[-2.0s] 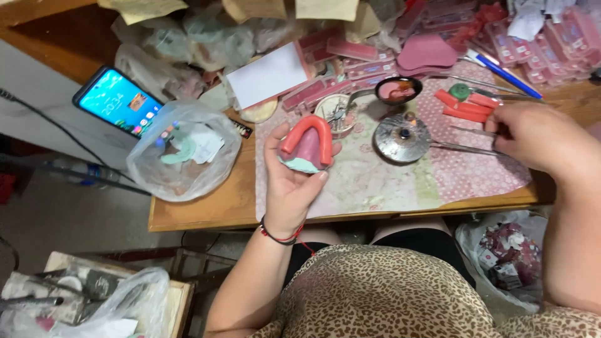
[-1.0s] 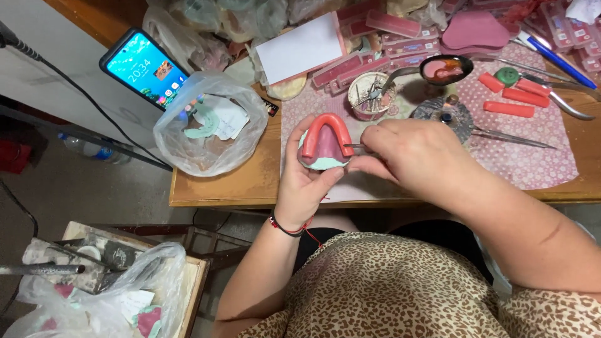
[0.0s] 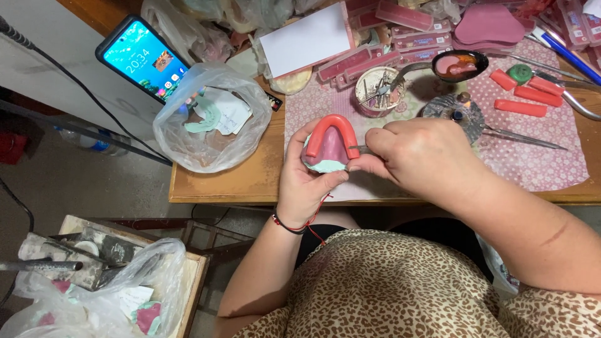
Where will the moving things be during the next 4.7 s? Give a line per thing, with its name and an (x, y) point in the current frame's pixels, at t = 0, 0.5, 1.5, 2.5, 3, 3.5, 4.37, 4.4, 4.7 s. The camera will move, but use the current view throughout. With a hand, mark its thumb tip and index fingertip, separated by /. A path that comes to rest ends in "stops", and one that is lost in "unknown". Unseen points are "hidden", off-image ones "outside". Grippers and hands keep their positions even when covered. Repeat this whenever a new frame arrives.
dental cast with red wax rim: (331, 145) (330, 145) (327, 143) (333, 148) (345, 150) (326, 152) (317, 147) stops
metal wax knife: (362, 147) (361, 150) (500, 48) (400, 161) (383, 128) (379, 125) (360, 151) stops
left hand: (347, 174)/(319, 125) (345, 175)/(316, 126) (343, 170)/(314, 128) (356, 171)/(310, 117) (347, 186)/(311, 140) (353, 177)/(314, 120) (339, 160)/(293, 119) (341, 160)/(295, 119) (328, 158)/(285, 119)
right hand: (351, 165)/(387, 152) (349, 166)/(385, 155) (511, 56)/(538, 62) (381, 171)/(375, 167) (365, 136)/(361, 144) (383, 139)/(379, 127) (369, 154)/(369, 156) stops

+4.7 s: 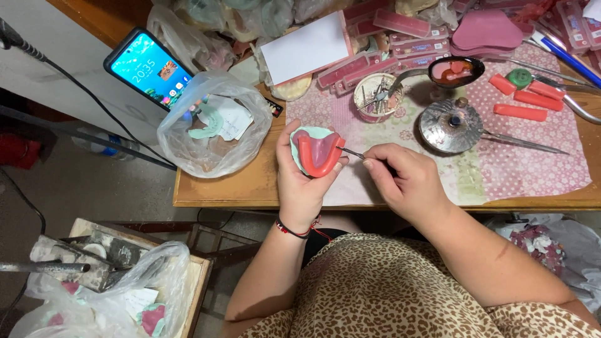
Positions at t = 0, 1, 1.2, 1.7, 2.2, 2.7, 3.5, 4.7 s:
dental cast with red wax rim: (316, 152) (319, 156) (314, 156) (308, 153) (313, 156) (314, 149) (314, 147) (328, 140)
metal wax knife: (359, 155) (360, 153) (367, 143) (463, 104) (471, 66) (435, 97) (382, 142) (376, 145)
left hand: (327, 163)/(285, 124) (330, 168)/(286, 130) (334, 165)/(285, 129) (332, 163)/(294, 130) (338, 165)/(298, 133) (339, 169)/(296, 122) (330, 176)/(303, 118) (333, 166)/(339, 109)
right hand: (368, 156)/(366, 161) (365, 156)/(365, 159) (375, 148)/(375, 151) (474, 118)/(473, 92) (526, 99)/(488, 63) (453, 135)/(467, 142) (396, 154)/(394, 137) (386, 154)/(384, 148)

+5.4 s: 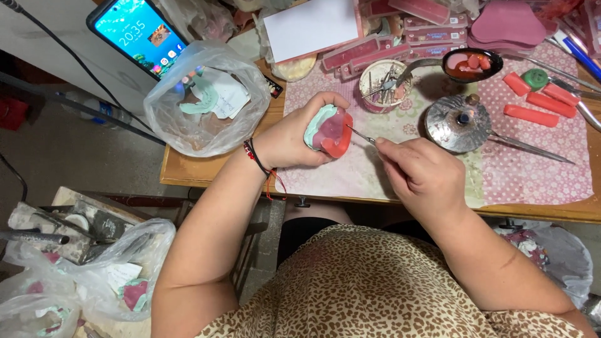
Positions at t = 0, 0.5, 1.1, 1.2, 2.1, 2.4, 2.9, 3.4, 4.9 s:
metal wax knife: (368, 139) (366, 139) (363, 142) (363, 143) (359, 147) (359, 149) (358, 153) (360, 155) (365, 155)
left hand: (326, 159)/(345, 106) (326, 159)/(345, 105) (328, 158)/(344, 104) (327, 159)/(344, 105) (326, 158)/(343, 106) (326, 158)/(344, 104) (326, 158)/(344, 105) (328, 161)/(340, 109) (336, 142)/(343, 107)
right hand: (387, 152)/(380, 148) (386, 151)/(378, 146) (382, 154)/(374, 149) (380, 154)/(373, 149) (378, 156)/(373, 153) (378, 158)/(374, 155) (375, 160)/(372, 158) stops

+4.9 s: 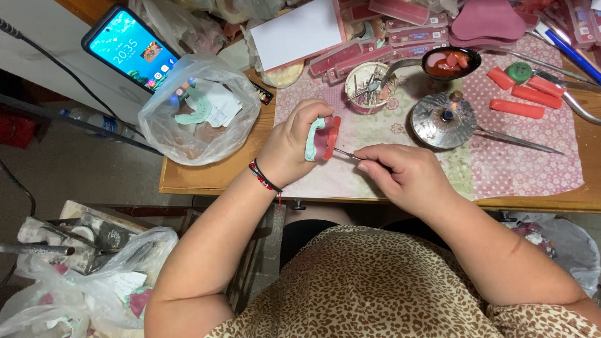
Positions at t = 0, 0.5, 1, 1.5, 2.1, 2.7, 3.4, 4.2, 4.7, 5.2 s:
dental cast with red wax rim: (322, 138) (322, 136) (315, 127) (301, 125) (287, 118) (293, 121) (294, 114) (318, 151) (320, 150) (316, 143)
metal wax knife: (352, 156) (353, 157) (362, 150) (359, 148) (355, 142) (430, 100) (564, 26) (381, 148) (377, 147) (380, 139)
thin red wax offcut strip: hidden (336, 139) (349, 137) (345, 153) (339, 150) (383, 116) (452, 62) stops
left hand: (325, 145)/(328, 110) (325, 142)/(327, 106) (321, 147)/(318, 97) (321, 152)/(308, 86) (307, 146)/(282, 81) (313, 147)/(293, 89) (313, 140)/(295, 75) (333, 185)/(312, 109) (334, 184)/(301, 112) (317, 174)/(300, 101)
right hand: (360, 161)/(356, 157) (361, 162)/(357, 159) (369, 156)/(364, 146) (386, 178)/(370, 160) (349, 157)/(357, 140) (471, 105)/(467, 112) (496, 38)/(533, 51) (344, 157)/(345, 117) (343, 157)/(348, 124) (362, 154)/(358, 124)

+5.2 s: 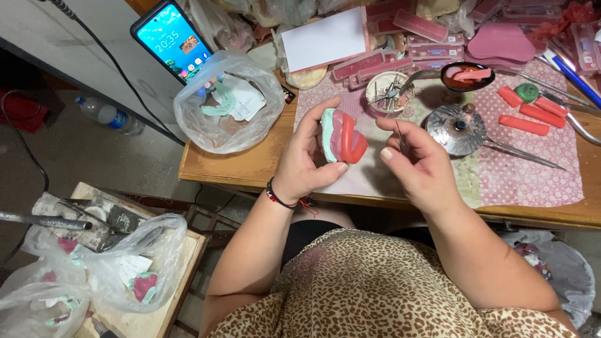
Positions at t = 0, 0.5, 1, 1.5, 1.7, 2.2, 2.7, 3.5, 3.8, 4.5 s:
dental cast with red wax rim: (343, 136) (328, 143) (337, 134) (337, 139) (335, 141) (333, 144) (333, 143) (332, 143) (331, 141) (331, 137)
metal wax knife: (401, 139) (387, 140) (382, 137) (364, 124) (357, 128) (352, 135) (353, 137) (353, 144) stops
left hand: (342, 165)/(332, 97) (318, 144)/(343, 106) (340, 165)/(328, 105) (341, 163)/(338, 115) (342, 162)/(338, 119) (341, 162)/(336, 122) (337, 163)/(334, 122) (336, 164)/(335, 121) (336, 164)/(333, 120) (340, 164)/(330, 115)
right hand: (384, 151)/(381, 124) (397, 150)/(379, 143) (386, 144)/(380, 147) (356, 173)/(384, 142) (350, 178)/(380, 142) (344, 178)/(379, 144) (343, 172)/(377, 145) (344, 169)/(385, 152) (344, 166)/(384, 152) (348, 161)/(381, 145)

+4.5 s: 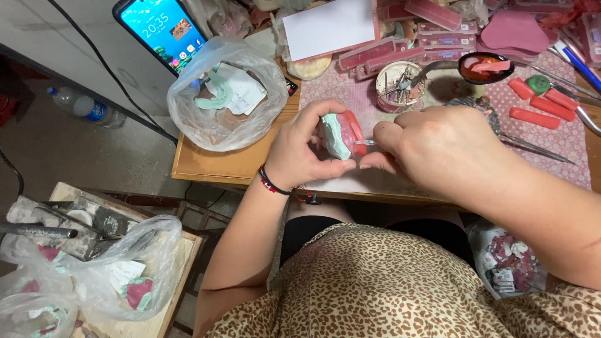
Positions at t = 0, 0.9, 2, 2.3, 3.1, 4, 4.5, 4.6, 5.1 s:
dental cast with red wax rim: (343, 135) (331, 122) (335, 125) (338, 124) (352, 142) (358, 145) (359, 143) (359, 143) (357, 137)
metal wax knife: (367, 142) (517, 70) (510, 60) (582, 53) (377, 127) (381, 138) stops
left hand: (353, 164)/(342, 111) (341, 145)/(329, 102) (338, 138)/(327, 98) (335, 131)/(335, 100) (361, 174)/(353, 123) (368, 178)/(365, 126) (368, 177)/(364, 127) (368, 175)/(364, 127) (366, 167)/(362, 123)
right hand: (363, 161)/(397, 143) (514, 74)/(564, 89) (507, 66)/(510, 58) (550, 57)/(559, 55) (370, 167)/(402, 141) (372, 173)/(410, 153) (374, 165)/(407, 152) (374, 165)/(405, 153) (374, 157)/(407, 144)

